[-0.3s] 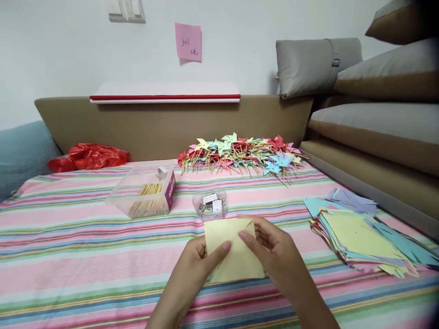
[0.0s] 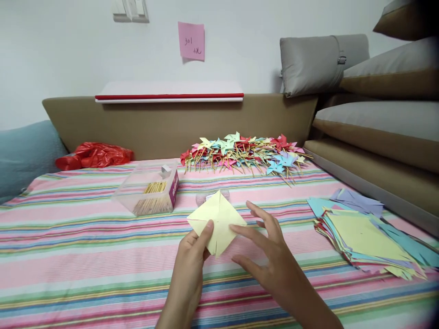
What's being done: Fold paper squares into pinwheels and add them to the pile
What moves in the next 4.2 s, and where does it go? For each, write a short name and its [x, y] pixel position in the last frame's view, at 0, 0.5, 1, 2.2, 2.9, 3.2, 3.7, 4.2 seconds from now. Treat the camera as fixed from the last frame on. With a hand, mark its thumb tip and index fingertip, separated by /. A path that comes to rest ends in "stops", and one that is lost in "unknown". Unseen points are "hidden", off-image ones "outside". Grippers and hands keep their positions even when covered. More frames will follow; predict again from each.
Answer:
left hand: [215, 220]/[221, 217] [216, 222]/[222, 217] [223, 229]/[227, 221] [230, 233]/[231, 232] [231, 233]/[233, 238] [231, 234]/[234, 245] [230, 233]/[231, 248] [232, 233]/[232, 250]
right hand: [236, 252]/[232, 227] [232, 246]/[226, 246] [235, 233]/[235, 237] [236, 233]/[236, 237] [239, 231]/[237, 234] [239, 231]/[237, 234] [238, 232]/[237, 238] [237, 231]/[238, 239]

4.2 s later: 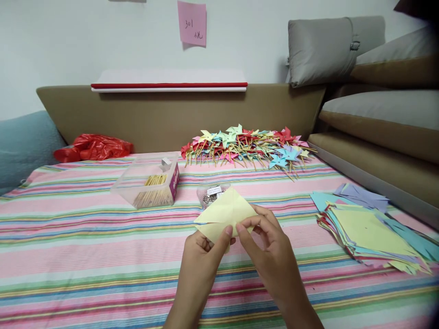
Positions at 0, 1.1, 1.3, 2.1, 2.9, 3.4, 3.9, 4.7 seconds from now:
yellow pinwheel paper square: [226, 215] [239, 247] [246, 220] [227, 217] [223, 213] [230, 215] stops
left hand: [234, 226]/[234, 244] [240, 247]/[232, 215] [231, 229]/[226, 213] [221, 217]/[221, 231] [219, 219]/[217, 236] [230, 223]/[227, 238] [230, 224]/[229, 238] [234, 227]/[232, 234]
right hand: [240, 225]/[240, 232] [238, 238]/[231, 239] [247, 218]/[240, 215] [257, 217]/[252, 207] [236, 233]/[234, 236] [237, 229]/[238, 231] [235, 230]/[238, 235] [236, 228]/[239, 237]

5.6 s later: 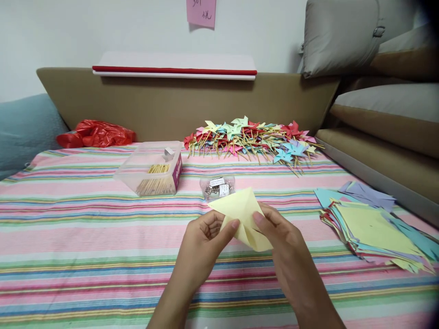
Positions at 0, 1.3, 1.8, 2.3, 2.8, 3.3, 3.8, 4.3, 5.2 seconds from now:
yellow pinwheel paper square: [242, 218] [244, 210] [235, 208] [224, 210] [229, 211] stops
left hand: [240, 221]/[235, 232] [238, 214]/[238, 221] [229, 209]/[233, 219] [216, 206]/[218, 217] [229, 212]/[226, 227] [233, 214]/[230, 229] [233, 214]/[228, 228] [233, 214]/[230, 227] [235, 214]/[229, 231]
right hand: [254, 213]/[247, 205] [242, 213]/[242, 201] [255, 209]/[249, 201] [241, 232]/[230, 230] [240, 222]/[239, 227] stops

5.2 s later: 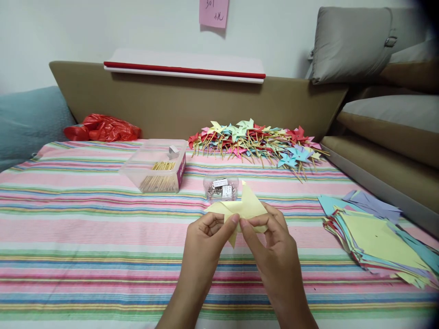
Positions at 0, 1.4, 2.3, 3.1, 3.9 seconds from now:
yellow pinwheel paper square: [237, 212] [250, 231] [255, 220] [241, 216] [225, 211]
left hand: [240, 215]/[233, 232] [246, 228]/[242, 238] [237, 216]/[240, 216] [239, 214]/[241, 217] [222, 206]/[228, 215]
right hand: [243, 221]/[246, 228] [254, 228]/[244, 216] [256, 218]/[252, 207] [248, 217]/[249, 205] [241, 237]/[237, 238]

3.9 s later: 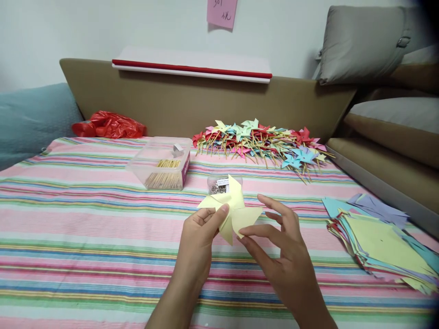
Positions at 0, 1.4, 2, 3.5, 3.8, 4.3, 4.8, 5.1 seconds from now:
yellow pinwheel paper square: [230, 209] [238, 211] [239, 211] [161, 188] [157, 189] [160, 190] [161, 190] [165, 191]
left hand: [228, 204]/[233, 213] [244, 214]/[244, 224] [244, 214]/[244, 225] [158, 190]/[156, 179] [153, 191]/[152, 182] [154, 191]/[156, 185] [156, 191]/[157, 185] [160, 191]/[162, 184]
right hand: [246, 235]/[241, 236] [248, 220]/[250, 224] [249, 218]/[251, 225] [241, 190]/[240, 191] [214, 190]/[216, 188] [212, 193]/[213, 188] [219, 185]/[221, 187] [266, 221]/[266, 226]

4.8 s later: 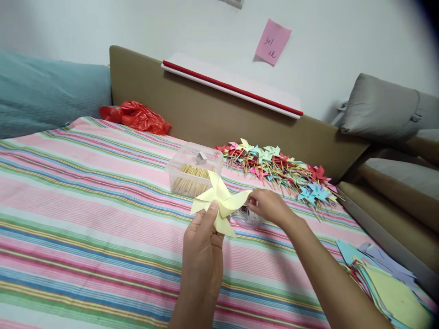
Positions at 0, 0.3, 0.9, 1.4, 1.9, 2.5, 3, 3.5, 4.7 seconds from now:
yellow pinwheel paper square: [220, 202] [225, 204] [234, 203] [240, 203] [254, 211] [295, 235] [298, 238] [300, 241] [301, 241]
left hand: [216, 202]/[216, 195] [222, 203]/[221, 196] [232, 205]/[235, 199] [235, 205]/[240, 202] [255, 212]/[252, 211] [301, 240]/[292, 241] [303, 244]/[299, 246] [311, 248]/[303, 257] [312, 252]/[307, 254]
right hand: [251, 204]/[251, 206] [298, 253]/[297, 259] [294, 277]/[284, 254] [299, 270]/[286, 256] [321, 255]/[312, 251] [313, 256]/[306, 257] stops

